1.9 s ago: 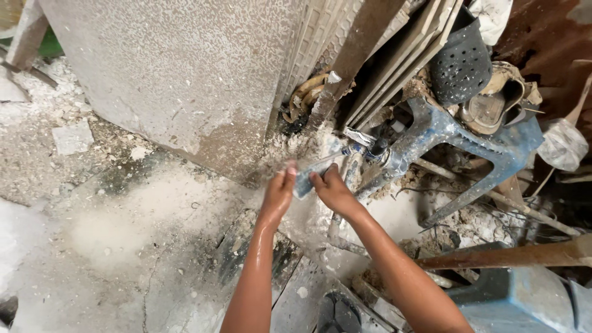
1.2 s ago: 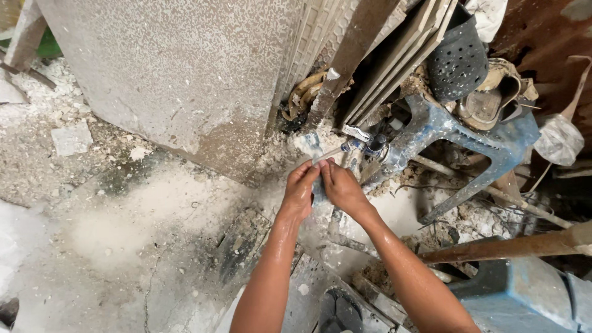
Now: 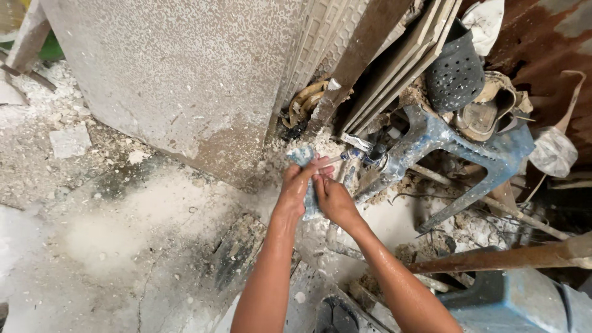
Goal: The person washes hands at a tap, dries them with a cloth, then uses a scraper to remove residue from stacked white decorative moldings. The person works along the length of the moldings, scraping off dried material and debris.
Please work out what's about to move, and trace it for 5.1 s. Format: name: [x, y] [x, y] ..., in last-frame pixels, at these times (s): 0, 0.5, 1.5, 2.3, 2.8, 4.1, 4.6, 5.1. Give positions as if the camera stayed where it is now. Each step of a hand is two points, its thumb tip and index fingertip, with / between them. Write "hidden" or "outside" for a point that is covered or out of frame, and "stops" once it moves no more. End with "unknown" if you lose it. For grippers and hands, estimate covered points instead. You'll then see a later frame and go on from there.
blue notched scraper plate: [308, 180] [326, 218] [349, 217] [343, 225] [330, 178] [321, 196] outside outside
tap handle: [356, 142] [356, 142] [356, 142] [356, 142] [356, 142] [351, 161] [291, 159] hidden
left hand: [306, 154]/[317, 155] [302, 154]/[310, 155] [345, 179]/[340, 172] [340, 178]/[320, 155] [317, 208]/[317, 190] [383, 204]/[375, 191] outside unknown
right hand: [315, 177]/[316, 184] [309, 171]/[315, 150] [317, 168]/[316, 171] [322, 164]/[310, 161] [344, 145]/[336, 152] [327, 189]/[323, 198] outside/[103, 247] unknown

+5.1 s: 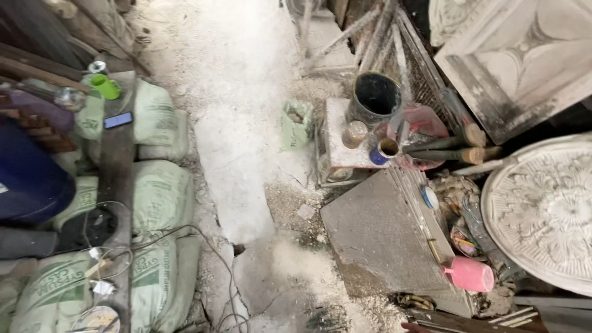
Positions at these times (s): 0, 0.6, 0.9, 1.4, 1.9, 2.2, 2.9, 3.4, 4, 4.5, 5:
blue notched scraper plate: [314, 225] [255, 151] [234, 103] [231, 15] outside outside outside outside outside outside outside
left hand: [259, 320]/[258, 317] [253, 172]/[254, 171] [236, 127]/[238, 126] [224, 22]/[227, 23] outside outside outside outside outside outside outside

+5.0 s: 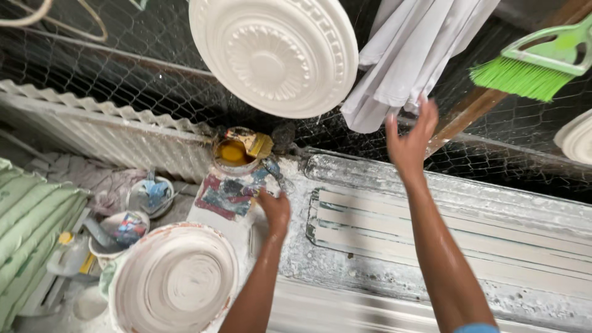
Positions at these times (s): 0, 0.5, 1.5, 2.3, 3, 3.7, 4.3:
white cloth: [412, 56] [431, 109] outside outside outside outside outside
left hand: [280, 188]/[261, 182] [331, 200]/[327, 186] outside outside outside outside outside
right hand: [391, 119]/[418, 100] [457, 156]/[445, 170] outside outside outside outside outside

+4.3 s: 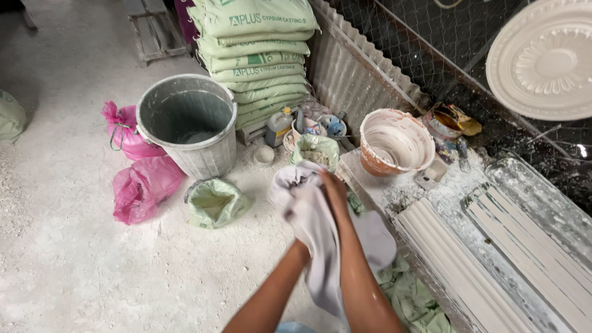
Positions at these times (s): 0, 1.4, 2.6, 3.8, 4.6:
white cloth: [319, 222] [346, 293] [329, 259] [335, 249] [371, 252]
left hand: [330, 196]/[337, 201] [382, 310]/[382, 316] [372, 275]/[375, 280] [389, 216]/[388, 216] [402, 289]/[399, 279]
right hand: [322, 170]/[312, 173] [332, 285]/[316, 272] [381, 238]/[383, 211] [344, 252]/[347, 227] [372, 242]/[365, 224]

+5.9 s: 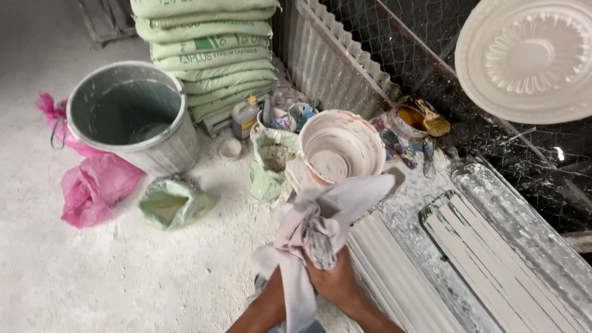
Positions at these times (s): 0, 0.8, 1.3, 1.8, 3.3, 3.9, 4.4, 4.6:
white cloth: [314, 231] outside hidden hidden hidden hidden hidden hidden
small rectangular plastic tub: [393, 179] [393, 179] [393, 179] [393, 179] [401, 200] [330, 191] [278, 134] [278, 134]
left hand: [311, 251]/[310, 230] [339, 227]/[332, 201] [384, 214]/[384, 204] [438, 221]/[436, 191] [298, 184]/[299, 185] [302, 179]/[303, 180] [307, 176]/[307, 182] [298, 168]/[300, 176]
right hand: [300, 258]/[306, 234] outside unknown

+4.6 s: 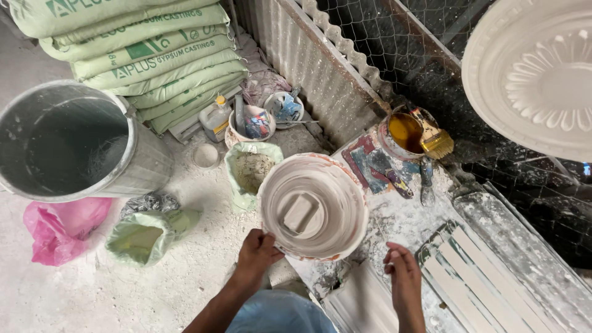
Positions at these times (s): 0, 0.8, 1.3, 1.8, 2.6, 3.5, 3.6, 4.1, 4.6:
plaster-coated orange basin: [313, 206] [246, 101] [261, 125] [265, 124] stops
putty knife with purple-yellow handle: [392, 176] [392, 176] [392, 176] [392, 176] [387, 176] [289, 191] [293, 200] [293, 190] [355, 244]
left hand: [271, 234]/[274, 239] [240, 113]/[238, 119] [254, 134]/[251, 136] [293, 198]/[304, 190] [410, 199]/[407, 183] [291, 192]/[296, 191] [298, 201]/[303, 203] [297, 203]/[293, 180] [340, 264]/[344, 242]
right hand: [394, 252]/[387, 245] [302, 250]/[302, 255] [293, 256]/[294, 268] [300, 202]/[291, 203] outside [387, 295]/[383, 283] [380, 295]/[375, 283] [390, 332]/[389, 318] outside/[440, 327]

